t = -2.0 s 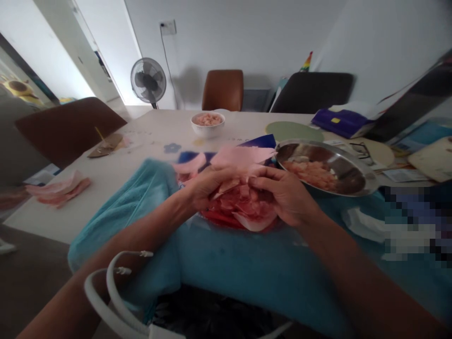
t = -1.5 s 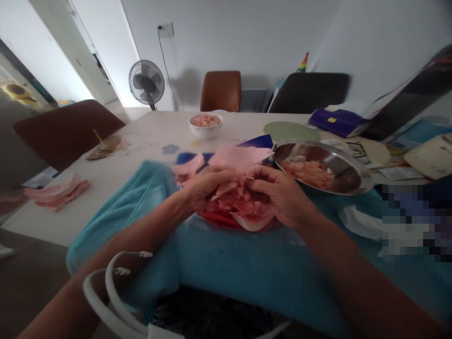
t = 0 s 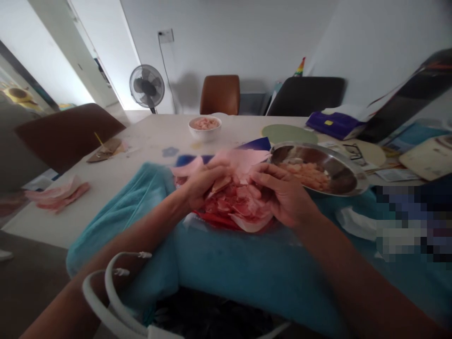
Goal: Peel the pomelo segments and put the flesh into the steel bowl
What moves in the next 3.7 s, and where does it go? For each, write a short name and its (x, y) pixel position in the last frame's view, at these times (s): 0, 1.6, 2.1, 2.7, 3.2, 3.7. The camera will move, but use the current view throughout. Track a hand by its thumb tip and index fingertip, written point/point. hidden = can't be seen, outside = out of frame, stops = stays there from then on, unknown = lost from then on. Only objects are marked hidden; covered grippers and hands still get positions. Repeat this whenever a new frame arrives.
left hand: (235, 172)/(235, 168) (230, 175)/(227, 178) (234, 172)/(229, 174) (230, 168)/(226, 171) (229, 169)/(226, 170) (238, 176)/(232, 178)
right hand: (249, 173)/(256, 176) (234, 179)/(242, 185) (283, 156)/(278, 158) (275, 217)/(267, 222) (271, 230)/(263, 232) unknown

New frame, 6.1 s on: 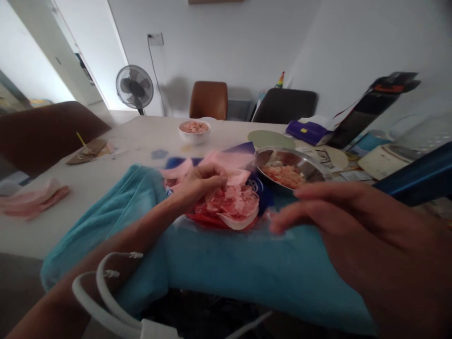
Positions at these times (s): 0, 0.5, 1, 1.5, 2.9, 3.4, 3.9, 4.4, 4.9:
pink pomelo segment: (216, 187) (220, 191) (227, 184) (229, 185) (235, 189) (232, 192) (225, 192) (216, 191) (214, 191)
small chunk of pomelo flesh: hidden hidden hidden hidden hidden hidden (247, 188) (248, 186) (258, 186)
left hand: (228, 179)/(221, 180) (230, 181)/(226, 183) (239, 180)/(231, 184) (234, 180)/(233, 182) (236, 189)/(237, 192) (238, 193)/(233, 199) (233, 186)/(233, 188) (229, 178)/(224, 186) (228, 175)/(222, 185)
right hand: (304, 209)/(298, 206) (236, 177)/(229, 175) (243, 177)/(237, 178) (235, 176)/(233, 171) (238, 172)/(240, 182) (233, 185)/(238, 190) (239, 179)/(247, 187) (237, 178)/(247, 184) (248, 164)/(239, 174)

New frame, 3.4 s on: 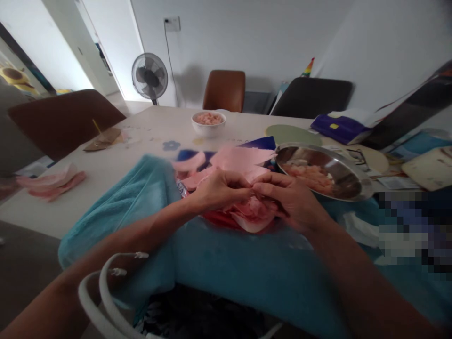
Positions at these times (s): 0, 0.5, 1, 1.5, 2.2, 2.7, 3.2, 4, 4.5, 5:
pink pomelo segment: (249, 191) (241, 190) (230, 188) (228, 188) (227, 186) (224, 181) (226, 179) (228, 178) (230, 180) (231, 182)
small chunk of pomelo flesh: hidden (266, 188) (267, 186) (279, 186) (309, 155) (311, 169) hidden hidden hidden hidden
left hand: (255, 193)/(249, 198) (250, 185)/(250, 187) (246, 175)/(239, 184) (245, 172)/(237, 182) (244, 171)/(238, 182) (242, 162)/(241, 172) (241, 155)/(241, 168) (234, 148)/(238, 161) (235, 160)/(237, 155) unknown
right hand: (251, 184)/(255, 189) (258, 177)/(266, 187) (257, 176)/(266, 183) (269, 161)/(258, 171) (316, 137)/(317, 138) (310, 144)/(314, 136) (263, 168)/(264, 167) (235, 182)/(236, 170) (240, 184)/(236, 185) (243, 183)/(242, 191)

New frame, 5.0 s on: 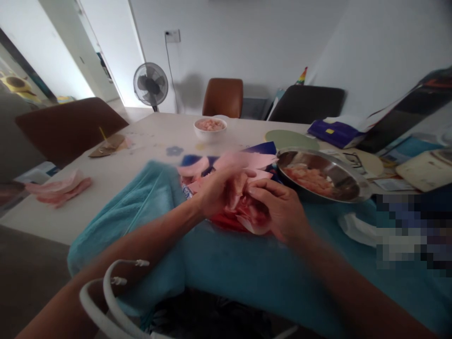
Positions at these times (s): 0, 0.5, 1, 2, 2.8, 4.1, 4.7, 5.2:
pink pomelo segment: (237, 186) (235, 185) (235, 188) (242, 189) (264, 172) (249, 184) stops
right hand: (249, 187)/(248, 195) (255, 181)/(254, 183) (240, 192)/(240, 196) (241, 195)/(246, 202) (263, 180)/(266, 187) (265, 195)/(272, 198) (246, 186)/(254, 184) (258, 184)/(256, 189)

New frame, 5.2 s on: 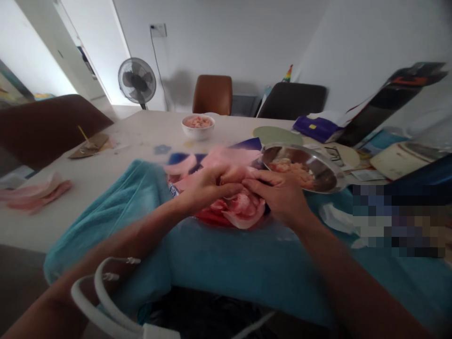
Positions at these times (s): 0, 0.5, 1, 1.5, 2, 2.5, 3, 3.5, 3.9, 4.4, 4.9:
pink pomelo segment: (234, 177) (235, 180) (239, 177) (238, 176) (238, 175) (233, 173) (232, 172) (235, 174) (237, 183) (216, 164) (223, 171)
left hand: (245, 188)/(228, 185) (237, 184)/(237, 179) (239, 184)/(235, 182) (236, 176)/(229, 177) (235, 175)/(231, 176) (240, 182)/(238, 169) (238, 181)/(238, 167) (239, 183)/(240, 173) (239, 190)/(243, 181) (223, 163)/(216, 170) (229, 171)/(218, 178)
right hand: (241, 179)/(239, 184) (249, 178)/(254, 185) (240, 182)/(256, 182) (242, 180)/(248, 186) (241, 174)/(248, 183) (249, 170)/(248, 172) (264, 162)/(259, 166) (255, 174)/(248, 178) (243, 177)/(248, 186) (249, 170)/(250, 174) (252, 174)/(255, 173)

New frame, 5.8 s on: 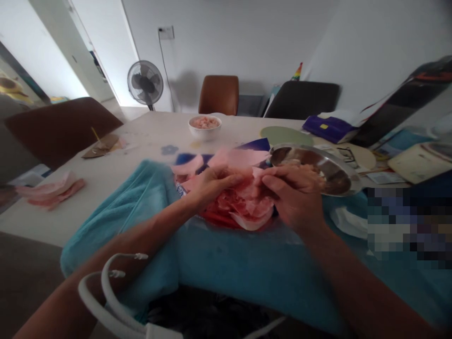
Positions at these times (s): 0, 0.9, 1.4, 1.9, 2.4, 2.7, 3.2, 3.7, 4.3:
left hand: (246, 176)/(244, 179) (248, 188)/(247, 178) (247, 185)/(241, 184) (252, 185)/(242, 186) (240, 185)/(234, 184) (246, 187)/(242, 184) (242, 188)/(242, 191) (237, 185)/(234, 189) (239, 188)/(241, 187)
right hand: (259, 173)/(259, 176) (250, 183)/(252, 180) (254, 179)/(252, 173) (242, 190)/(249, 186) (248, 182)/(251, 190) (247, 179)/(251, 188) (238, 186)/(249, 188) (242, 182)/(248, 192) (238, 183)/(243, 182)

